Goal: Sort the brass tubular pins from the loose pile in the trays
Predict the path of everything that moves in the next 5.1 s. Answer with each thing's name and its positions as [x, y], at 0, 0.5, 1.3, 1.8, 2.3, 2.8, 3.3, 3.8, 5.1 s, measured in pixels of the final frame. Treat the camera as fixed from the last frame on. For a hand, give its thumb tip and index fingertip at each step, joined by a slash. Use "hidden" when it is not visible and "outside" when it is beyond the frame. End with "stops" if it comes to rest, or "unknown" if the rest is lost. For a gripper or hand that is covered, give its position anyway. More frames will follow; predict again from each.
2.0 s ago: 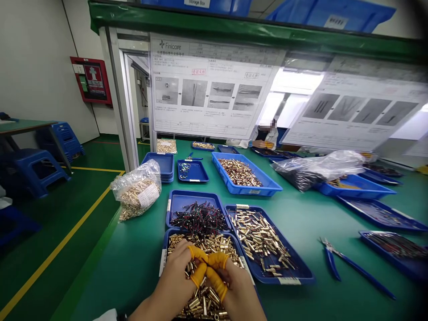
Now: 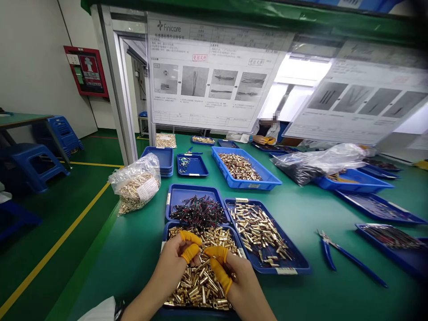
left hand: [200, 245]/[201, 245] [205, 264]/[208, 271] [194, 253]/[199, 245] [174, 236]/[188, 233] [204, 250]/[204, 245] [201, 252]/[205, 255] [201, 251]/[205, 253] [186, 279]/[207, 273] [208, 259]/[212, 265]
right hand: [208, 258]/[202, 260] [205, 261]/[210, 268] [237, 237]/[233, 238] [216, 253]/[214, 258] [209, 260]/[206, 255] [206, 257]/[207, 267] [212, 257]/[211, 256] [216, 247]/[220, 261] [211, 257]/[213, 258]

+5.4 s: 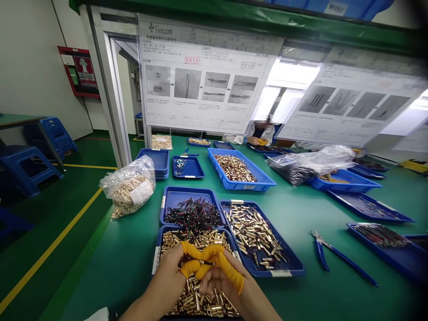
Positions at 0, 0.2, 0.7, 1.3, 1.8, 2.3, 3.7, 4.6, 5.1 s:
brass tubular pin: [202, 262] [201, 265] [203, 274] hidden hidden hidden hidden hidden hidden
bunch of red and black wires: hidden hidden [183, 276] [172, 245] [184, 258] [186, 262] [176, 250] [186, 263] [183, 263]
left hand: [197, 262]/[203, 261] [199, 263]/[202, 266] [194, 277]/[202, 275] [184, 244]/[188, 242] [195, 259]/[198, 261] [194, 266]/[201, 264] [195, 242]/[195, 247] [197, 263]/[202, 267] [199, 263]/[199, 263]
right hand: [218, 253]/[207, 259] [208, 260]/[202, 263] [211, 266]/[210, 261] [207, 259]/[202, 252] [197, 268]/[202, 271] [198, 271]/[201, 278] [204, 260]/[196, 258] [206, 263]/[211, 272] [207, 259]/[202, 264]

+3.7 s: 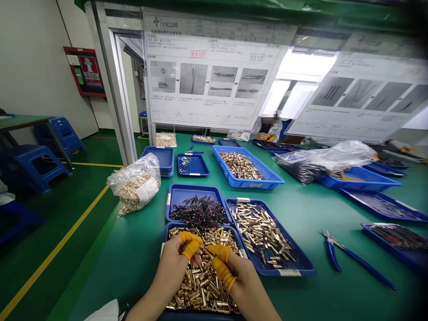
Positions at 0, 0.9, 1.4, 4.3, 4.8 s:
bunch of red and black wires: [183, 247] [192, 260] [190, 259] hidden hidden
left hand: [202, 239]/[202, 244] [204, 260]/[209, 264] [206, 260]/[206, 260] [204, 257]/[201, 263] [183, 259]/[189, 259]
right hand: [212, 257]/[202, 255] [214, 261]/[218, 269] [215, 257]/[209, 262] [202, 276]/[207, 274] [206, 274]/[222, 277]

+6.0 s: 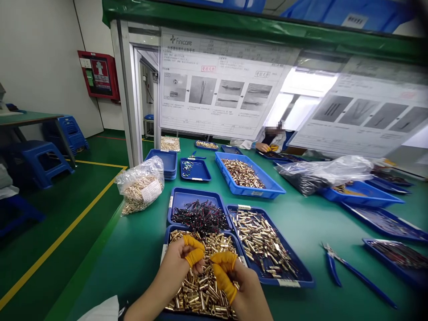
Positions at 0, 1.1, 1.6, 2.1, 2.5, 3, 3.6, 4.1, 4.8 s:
bunch of red and black wires: [186, 251] [189, 257] [192, 268] [189, 261] [188, 255] hidden hidden hidden hidden
left hand: [208, 248]/[203, 251] [218, 266]/[211, 268] [226, 286]/[215, 289] [181, 262]/[196, 269] [203, 257]/[204, 254] [207, 259]/[208, 259] [200, 253]/[200, 259] [186, 263]/[199, 275] [204, 256]/[199, 254]
right hand: [211, 267]/[208, 266] [216, 258]/[202, 257] unknown

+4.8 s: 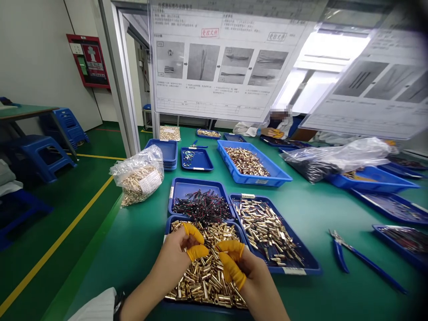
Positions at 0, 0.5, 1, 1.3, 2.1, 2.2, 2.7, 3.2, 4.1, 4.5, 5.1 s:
brass tubular pin: hidden hidden hidden [213, 250] [215, 267] [217, 261] hidden hidden hidden hidden hidden
left hand: [206, 247]/[201, 246] [209, 249]/[207, 243] [211, 259]/[214, 256] [207, 251]/[211, 249] [214, 268]/[216, 269] [214, 266]/[217, 255] [186, 256]/[206, 254] [205, 251]/[209, 236] [186, 259]/[202, 267] [186, 261]/[210, 260] [207, 240]/[205, 243]
right hand: [218, 253]/[214, 251] [216, 257]/[209, 261] [219, 253]/[216, 249] [215, 254]/[217, 253] [214, 262]/[216, 259] [224, 256]/[228, 255] [211, 255]/[206, 254] [211, 256]/[210, 254] [221, 248]/[219, 249] [218, 250]/[221, 261] [214, 255]/[208, 252]

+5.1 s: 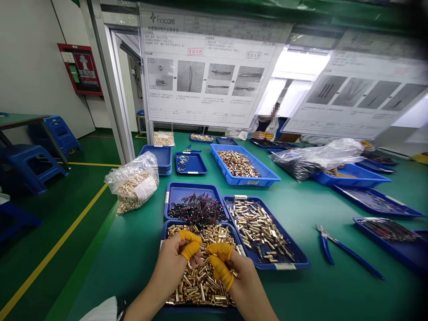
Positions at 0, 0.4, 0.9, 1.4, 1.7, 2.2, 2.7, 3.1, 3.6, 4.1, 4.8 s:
left hand: [202, 242]/[201, 245] [204, 245]/[202, 246] [204, 260]/[208, 259] [186, 269]/[200, 263] [202, 268]/[210, 272] [179, 246]/[196, 240] [191, 253]/[199, 246] [199, 256]/[202, 257] [191, 271]/[201, 268] [182, 268]/[196, 276] [199, 256]/[203, 254]
right hand: [209, 256]/[204, 253] [209, 255]/[204, 259] [211, 260]/[211, 261] [202, 266]/[211, 274] [200, 285]/[207, 268] [226, 242]/[220, 238] [246, 227]/[244, 219] [200, 263]/[198, 262] [221, 249]/[223, 244] [215, 251]/[211, 251] [215, 261]/[206, 265]

